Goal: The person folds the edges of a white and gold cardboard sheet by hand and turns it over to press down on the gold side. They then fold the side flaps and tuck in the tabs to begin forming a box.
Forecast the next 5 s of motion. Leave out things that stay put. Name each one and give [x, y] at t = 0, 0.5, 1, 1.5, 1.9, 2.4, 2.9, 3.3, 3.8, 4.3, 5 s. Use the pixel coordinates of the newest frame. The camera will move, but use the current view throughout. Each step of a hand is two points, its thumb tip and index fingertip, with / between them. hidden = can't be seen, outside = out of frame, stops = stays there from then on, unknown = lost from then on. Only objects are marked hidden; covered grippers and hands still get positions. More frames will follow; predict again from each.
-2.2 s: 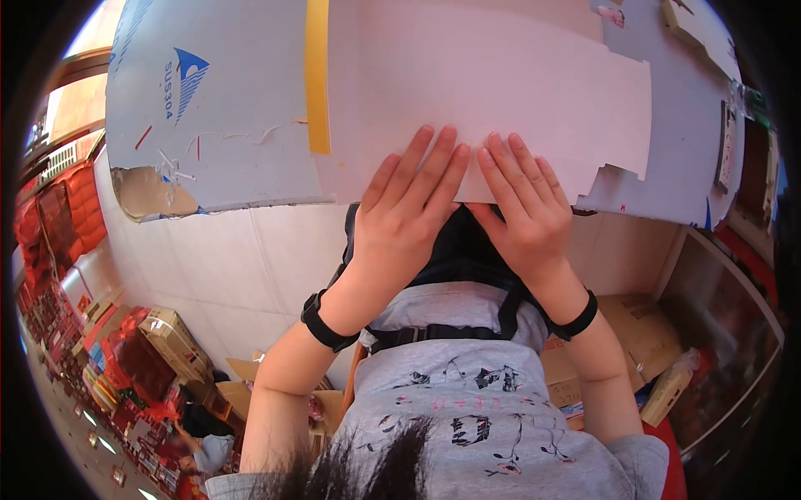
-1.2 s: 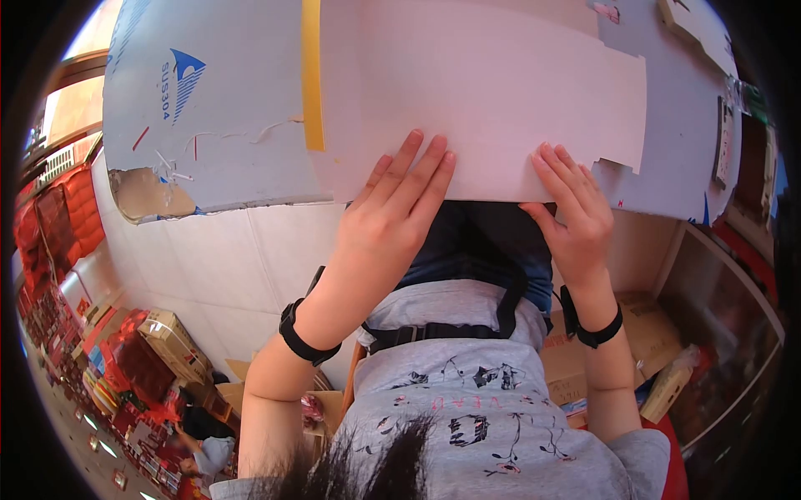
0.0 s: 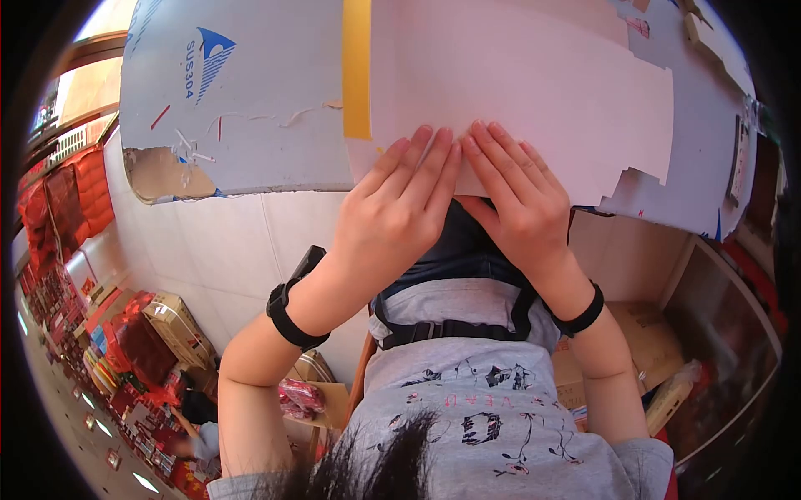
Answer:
white and gold cardboard box blank: [507, 85] [506, 85] [506, 83] [504, 82] [508, 81] [512, 82] [513, 84] [510, 87] [512, 85] [512, 73] [502, 60]
left hand: [427, 190]/[452, 146] [428, 190]/[451, 146] [429, 189]/[454, 147] [430, 189]/[456, 147] [431, 190]/[453, 149] [424, 210]/[464, 167] [419, 216]/[448, 192] [425, 220]/[452, 192] [421, 207]/[460, 174] [437, 160]/[440, 140] [494, 251]/[535, 181]
right hand: [463, 189]/[468, 138] [468, 190]/[466, 140] [468, 189]/[472, 126] [475, 189]/[477, 123] [510, 196]/[524, 133] [517, 233]/[516, 196] [531, 223]/[519, 194] [544, 241]/[518, 220] [567, 216]/[537, 182] [564, 182]/[539, 152] [555, 161]/[556, 133]

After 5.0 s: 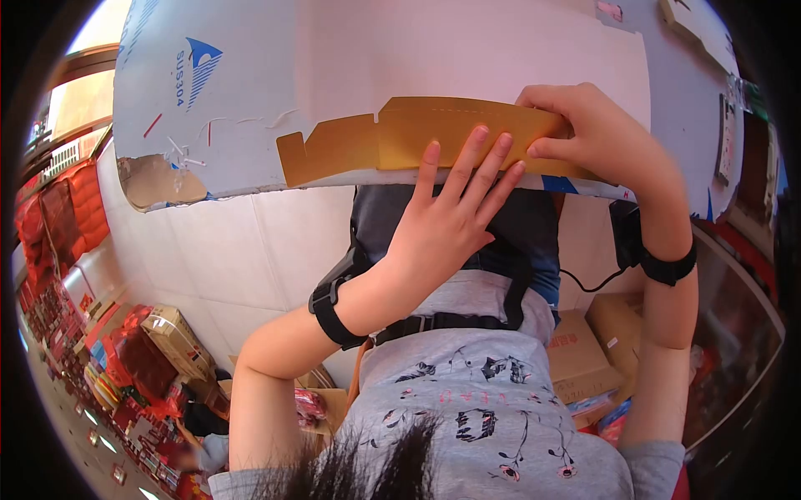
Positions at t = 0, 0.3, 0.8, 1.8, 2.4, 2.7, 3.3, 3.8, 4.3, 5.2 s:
white and gold cardboard box blank: [476, 52] [477, 54] [474, 53] [476, 49] [475, 64] [472, 66] [445, 62] stops
left hand: [480, 241]/[515, 168] [484, 239]/[514, 162] [492, 241]/[513, 157] [485, 239]/[495, 153] [449, 233]/[452, 213] [449, 227]/[451, 206] [502, 227]/[511, 139] [500, 230]/[501, 147] [447, 143]/[433, 155] [474, 171]/[459, 126]
right hand: [533, 145]/[532, 118] [527, 127]/[540, 109] [527, 129]/[538, 109] [536, 126]/[550, 132] [536, 233]/[538, 205] [536, 222]/[537, 199] [518, 130]/[530, 128] [519, 133]/[537, 124] [521, 126]/[545, 135] [521, 134]/[531, 132]

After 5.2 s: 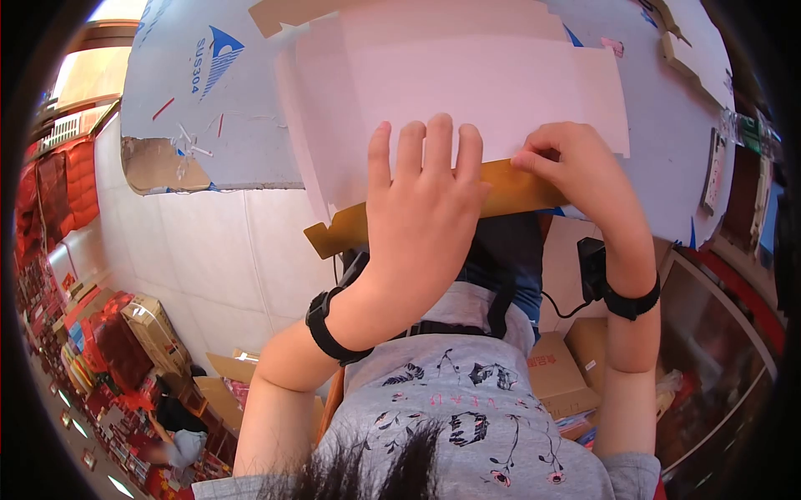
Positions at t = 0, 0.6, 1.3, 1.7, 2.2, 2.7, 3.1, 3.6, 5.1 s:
white and gold cardboard box blank: [457, 87] [440, 100] [439, 103] [440, 106] [443, 106] [454, 99] [455, 101] [448, 108] [449, 94]
left hand: [471, 188]/[462, 146] [502, 234]/[498, 160] [491, 214]/[494, 161] [488, 211]/[493, 162] [483, 207]/[491, 162] [478, 212]/[493, 165] [468, 219]/[484, 175] [468, 214]/[481, 184] [456, 191]/[462, 170]
right hand: [518, 158]/[527, 156] [519, 160]/[531, 157] [515, 160]/[535, 161] [518, 159]/[538, 151] [574, 135]/[568, 110] [561, 174]/[575, 123] [535, 202]/[517, 173] [532, 208]/[517, 180] [533, 189]/[520, 172]

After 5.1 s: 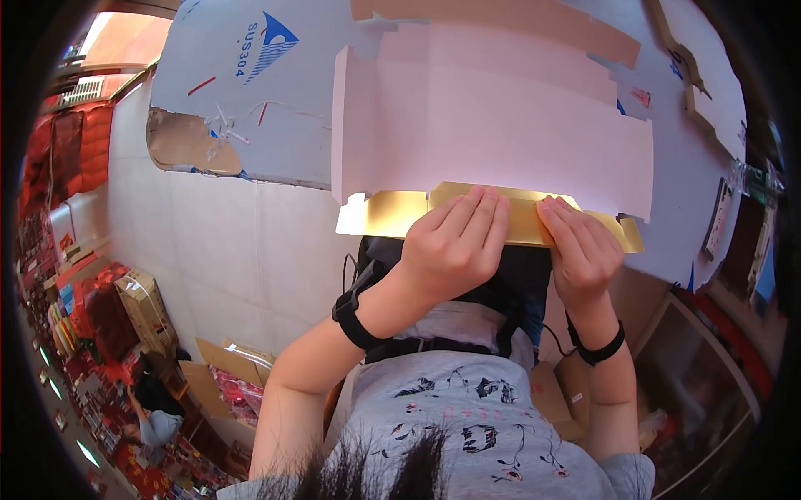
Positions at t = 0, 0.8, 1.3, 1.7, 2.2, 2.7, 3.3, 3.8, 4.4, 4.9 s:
white and gold cardboard box blank: [494, 125] [537, 54] [513, 92] [510, 96] [504, 100] [501, 103] [503, 92] [496, 94] stops
left hand: [489, 216]/[498, 198] [497, 131]/[500, 128] [481, 194]/[494, 164] [480, 202]/[499, 173] [487, 197]/[492, 177] [484, 185]/[482, 183] [512, 168]/[475, 133] [504, 161]/[446, 113] [458, 134]/[392, 52] [538, 240]/[533, 143]
right hand: [557, 222]/[548, 205] [614, 152]/[604, 140] [556, 202]/[555, 185] [557, 203]/[554, 188] [558, 203]/[556, 182] [556, 184]/[555, 169] [556, 178]/[560, 149] [556, 174]/[590, 154] [556, 172]/[597, 155] [558, 166]/[589, 134]

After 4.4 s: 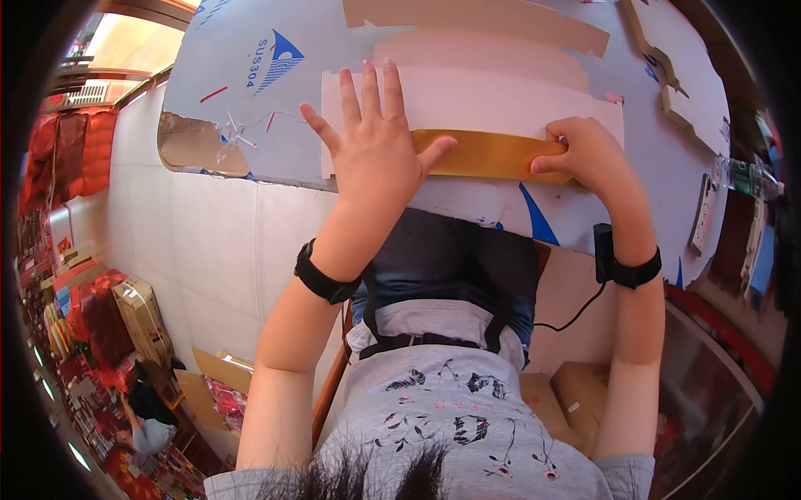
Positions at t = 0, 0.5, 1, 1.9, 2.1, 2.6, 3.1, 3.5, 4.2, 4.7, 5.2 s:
white and gold cardboard box blank: [476, 100] [477, 105] [477, 108] [490, 99] [484, 101] [491, 98] [499, 103] [499, 105] [493, 136] [496, 143] [477, 147]
left hand: [443, 141]/[385, 69] [519, 235]/[509, 146] [505, 235]/[502, 144] [455, 196]/[466, 134] [454, 223]/[465, 184] [453, 202]/[482, 166] [458, 215]/[483, 172] [448, 206]/[478, 173] [368, 106]/[406, 103] [405, 120]/[408, 62] [408, 124]/[388, 67]
right hand: [533, 172]/[571, 155] [535, 167]/[563, 137] [502, 235]/[518, 164] [543, 219]/[561, 164] [531, 239]/[545, 199] [544, 206]/[542, 176] [535, 217]/[538, 186] [620, 187]/[633, 167] [640, 180]/[641, 163] [578, 151]/[579, 117] [538, 146]/[574, 96]

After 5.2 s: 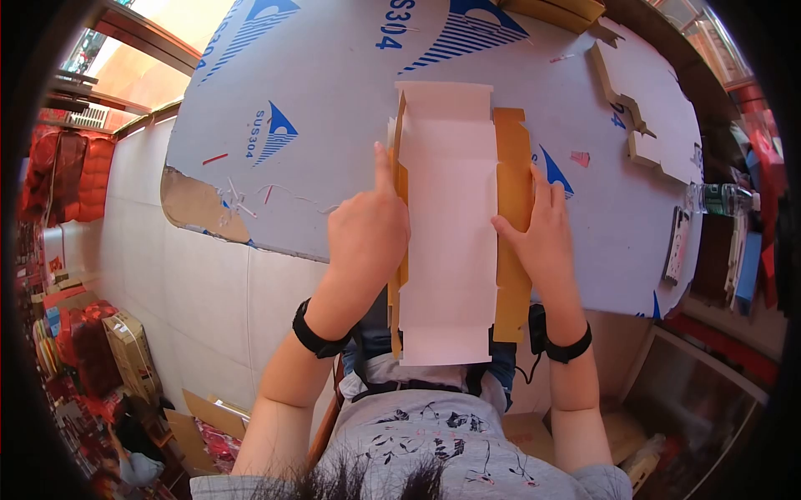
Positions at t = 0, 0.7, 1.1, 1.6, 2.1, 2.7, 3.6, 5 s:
white and gold cardboard box blank: [451, 222] [447, 223] [447, 224] [444, 223] [449, 220] [451, 232] [454, 246] [473, 257]
left hand: [390, 204]/[372, 151] [394, 206]/[379, 149] [395, 206]/[380, 150] [387, 201]/[383, 133] [388, 183]/[390, 117] [390, 141]/[388, 132] [423, 147]/[412, 159] [447, 144]/[446, 153]
right hand: [506, 215]/[538, 164] [495, 209]/[526, 160] [499, 210]/[520, 162] [488, 203]/[513, 136] [492, 192]/[520, 119] [494, 142]/[506, 131] [480, 158]/[466, 151] [506, 146]/[504, 145]

